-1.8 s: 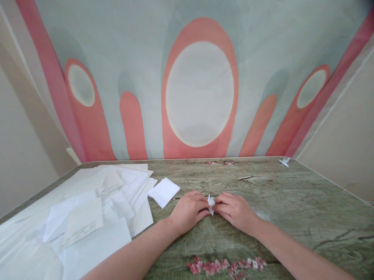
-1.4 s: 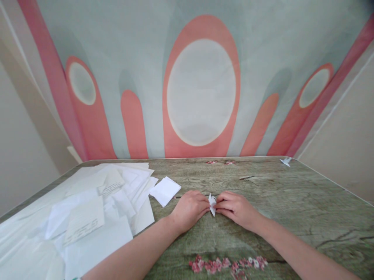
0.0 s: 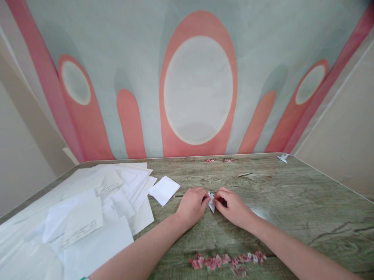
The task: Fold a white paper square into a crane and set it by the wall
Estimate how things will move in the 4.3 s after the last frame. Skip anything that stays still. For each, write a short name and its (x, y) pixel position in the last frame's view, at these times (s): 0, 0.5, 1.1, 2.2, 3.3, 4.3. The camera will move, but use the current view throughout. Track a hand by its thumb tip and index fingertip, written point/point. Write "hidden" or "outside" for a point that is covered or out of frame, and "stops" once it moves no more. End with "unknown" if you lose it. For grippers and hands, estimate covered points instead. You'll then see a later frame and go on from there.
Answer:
left hand: (209, 199)/(209, 202) (210, 204)/(209, 201) (209, 209)/(211, 209) (207, 212)/(210, 209) (209, 211)/(215, 205) (205, 210)/(213, 204)
right hand: (216, 200)/(217, 205) (216, 200)/(216, 204) (216, 201)/(217, 203) (220, 211)/(215, 209) (221, 209)/(215, 207) (217, 203)/(218, 200)

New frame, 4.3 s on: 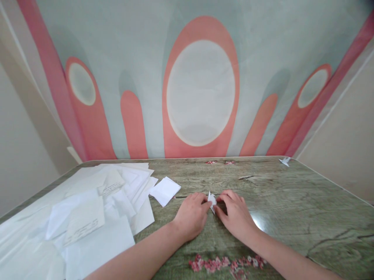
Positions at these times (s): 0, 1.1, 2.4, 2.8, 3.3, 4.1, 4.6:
left hand: (206, 211)/(214, 206) (209, 202)/(207, 191) (209, 210)/(211, 213) (209, 209)/(211, 212) (208, 209)/(212, 210) (206, 206)/(210, 205) (208, 202)/(210, 203)
right hand: (217, 205)/(218, 202) (213, 202)/(212, 205) (218, 217)/(213, 213) (222, 207)/(208, 204) (218, 211)/(211, 209) (216, 207)/(211, 209) (216, 202)/(213, 209)

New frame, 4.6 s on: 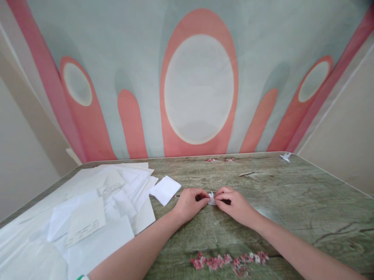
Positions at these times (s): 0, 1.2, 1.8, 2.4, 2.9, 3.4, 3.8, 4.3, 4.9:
left hand: (208, 200)/(211, 201) (210, 198)/(211, 199) (211, 200)/(209, 202) (211, 201)/(208, 201) (211, 201)/(209, 200) (210, 201)/(208, 199) (211, 201)/(207, 198) (208, 200)/(205, 196) (209, 203)/(205, 195)
right hand: (217, 200)/(214, 206) (214, 200)/(217, 206) (215, 200)/(218, 205) (216, 201)/(218, 204) (216, 201)/(217, 203) (224, 210)/(214, 205) (225, 210)/(215, 205) (225, 209)/(215, 207) (219, 198)/(215, 193)

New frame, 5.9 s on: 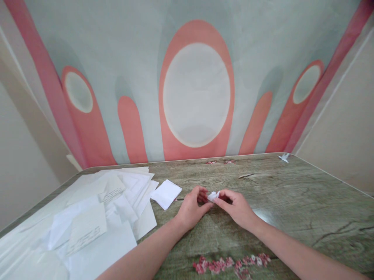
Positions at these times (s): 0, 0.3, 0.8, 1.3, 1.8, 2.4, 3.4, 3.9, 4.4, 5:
left hand: (212, 205)/(209, 195) (214, 203)/(211, 208) (216, 207)/(214, 215) (213, 206)/(212, 210) (214, 206)/(213, 202) stops

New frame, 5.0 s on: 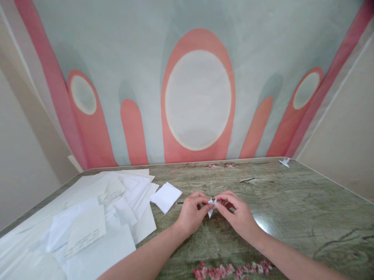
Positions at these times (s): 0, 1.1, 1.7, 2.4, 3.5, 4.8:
white paper crane: (212, 207) (212, 208) (211, 207) (212, 205) (213, 205) (217, 199)
right hand: (217, 204)/(215, 204) (217, 202)/(218, 207) (217, 205)/(216, 207) (217, 204)/(219, 211) (218, 203)/(218, 207) (221, 197)/(221, 205)

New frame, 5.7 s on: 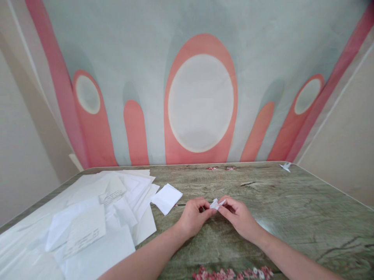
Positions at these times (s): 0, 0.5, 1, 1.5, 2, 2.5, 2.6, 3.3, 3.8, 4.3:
white paper crane: (216, 205) (215, 207) (215, 210) (216, 210) (219, 202) (237, 185) (240, 185) (241, 185) (244, 181) (297, 173)
left hand: (215, 211)/(213, 214) (212, 209)/(212, 203) (212, 211)/(211, 210) (211, 212)/(211, 203) (210, 209)/(212, 202) stops
right hand: (219, 207)/(218, 211) (219, 207)/(221, 211) (218, 210)/(219, 213) (219, 211)/(218, 206) (223, 199)/(222, 201) (241, 182)/(237, 183) (244, 181)/(239, 182) (248, 181)/(246, 179) (252, 181)/(248, 180) (299, 173)/(302, 171)

